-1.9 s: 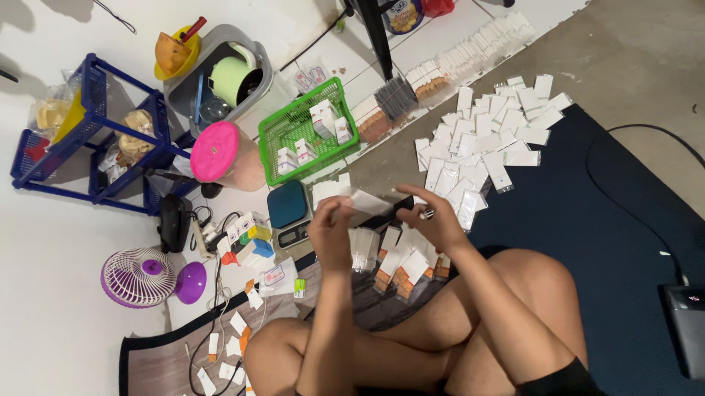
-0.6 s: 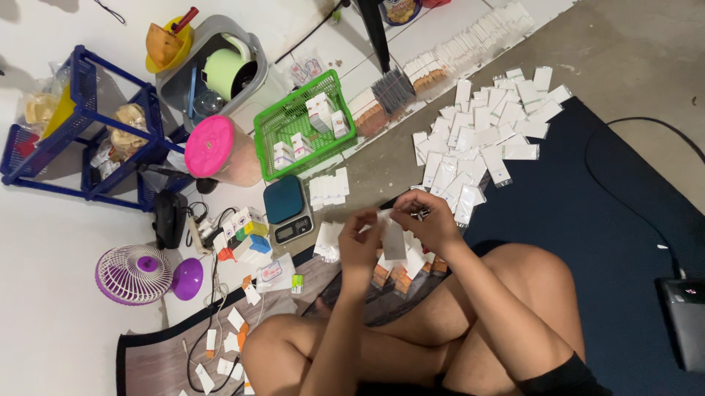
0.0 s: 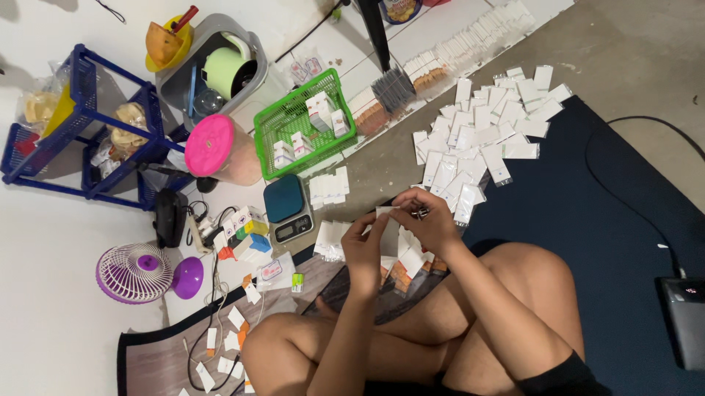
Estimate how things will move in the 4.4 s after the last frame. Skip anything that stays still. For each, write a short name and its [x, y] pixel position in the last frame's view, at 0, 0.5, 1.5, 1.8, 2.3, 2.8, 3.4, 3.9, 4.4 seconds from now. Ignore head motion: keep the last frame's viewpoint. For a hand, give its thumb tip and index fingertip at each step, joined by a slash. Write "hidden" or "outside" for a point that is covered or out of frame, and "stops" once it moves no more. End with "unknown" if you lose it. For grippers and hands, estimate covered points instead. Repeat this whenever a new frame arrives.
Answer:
small red and metal stapler: [420, 212] [429, 227] [448, 213] [452, 213] [448, 209] [460, 203] stops
white card in clear sleeve: [388, 231] [398, 236] [422, 230] [425, 233] [431, 234] [343, 239] [317, 238] [329, 242] hidden
left hand: [384, 216]/[383, 214] [398, 221]/[398, 221] [422, 228]/[417, 228] [427, 228]/[426, 230] [428, 230]/[427, 233] [344, 227]/[337, 227] [315, 232]/[313, 226] [320, 228]/[322, 230] [333, 197]/[328, 195]
right hand: [394, 212]/[395, 203] [410, 197]/[406, 189] [461, 191]/[451, 205] [460, 191]/[451, 207] [452, 183]/[450, 203] [480, 173]/[470, 186] [474, 172]/[467, 185] [468, 174]/[461, 187] [470, 178]/[463, 191]

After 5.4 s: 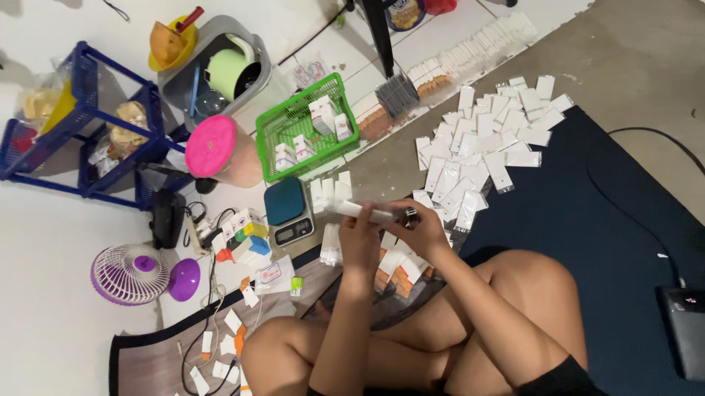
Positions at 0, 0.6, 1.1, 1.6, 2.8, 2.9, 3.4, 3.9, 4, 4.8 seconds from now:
white card in clear sleeve: [361, 210] [363, 225] [377, 218] [379, 224] [379, 237] [378, 238] [366, 223] [362, 217] [362, 215] [369, 209]
left hand: [371, 204]/[370, 205] [374, 208]/[367, 211] [352, 218]/[353, 218] [359, 226]/[358, 221] [356, 237]/[367, 236] [355, 242]/[368, 238] [368, 223]/[356, 216] [383, 214]/[381, 220] [381, 211]/[382, 219] [348, 206]/[348, 206]
right hand: [381, 224]/[386, 204] [387, 219]/[388, 214] [397, 208]/[395, 203] [393, 211]/[393, 208] [401, 226]/[391, 228] [403, 228]/[390, 229] [388, 222]/[388, 210] [386, 223]/[384, 228] [387, 223]/[385, 226] [391, 220]/[386, 219]

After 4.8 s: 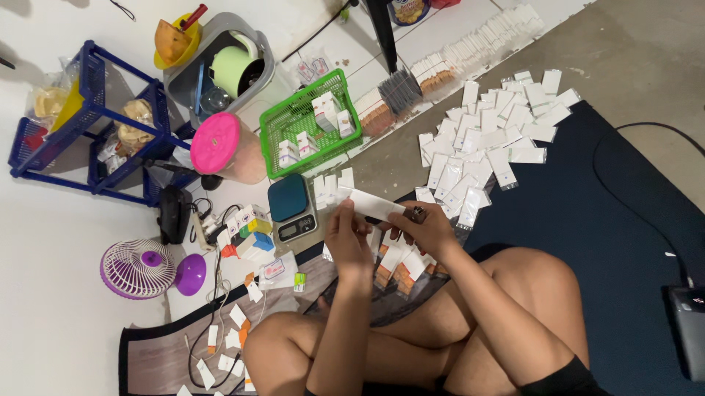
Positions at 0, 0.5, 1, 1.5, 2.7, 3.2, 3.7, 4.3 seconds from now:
small red and metal stapler: [415, 215] [420, 211] [423, 212] [421, 212] [449, 222] [450, 225] [456, 213] [461, 210]
white card in clear sleeve: [371, 205] [393, 236] [396, 244] [393, 241] [427, 237] [430, 240] [418, 251] [304, 247]
left hand: [350, 202]/[350, 202] [388, 217]/[383, 214] [386, 220]/[385, 217] [374, 216]/[372, 210] [427, 233]/[424, 233] [429, 234]/[428, 237] [418, 233]/[412, 234] [312, 236]/[301, 235]
right hand: [392, 216]/[388, 215] [390, 219]/[388, 201] [396, 215]/[391, 210] [396, 216]/[396, 210] [461, 195]/[452, 217] [458, 198]/[453, 223] [473, 180]/[465, 199] [471, 179]/[465, 187]

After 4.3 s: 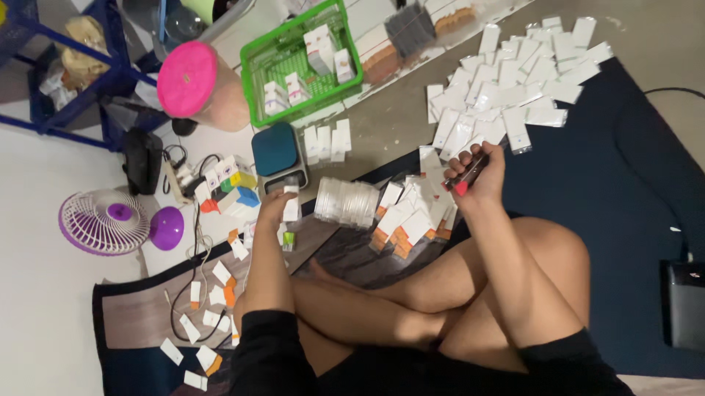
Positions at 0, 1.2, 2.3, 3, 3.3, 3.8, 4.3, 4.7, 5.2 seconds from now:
small red and metal stapler: [468, 174] [454, 179] [384, 215] [389, 205] [390, 205] [391, 201] [393, 204] [394, 203] [399, 200]
small green staple box: [289, 241] hidden [360, 199] [364, 224] stops
left hand: [300, 192]/[288, 190] [308, 227]/[294, 222] [365, 199]/[371, 202] [369, 230]/[370, 235] [370, 230]/[367, 238] [380, 231]/[371, 230] [379, 233]/[374, 229] [382, 234]/[378, 230] [380, 230]/[378, 224]
right hand: [483, 141]/[475, 149] [461, 152]/[452, 150] [371, 218]/[363, 179] [369, 212]/[372, 212] [370, 205]/[370, 211] [374, 201]/[375, 202] [372, 209]/[372, 204] [374, 208]/[374, 204] [377, 200]/[376, 198]

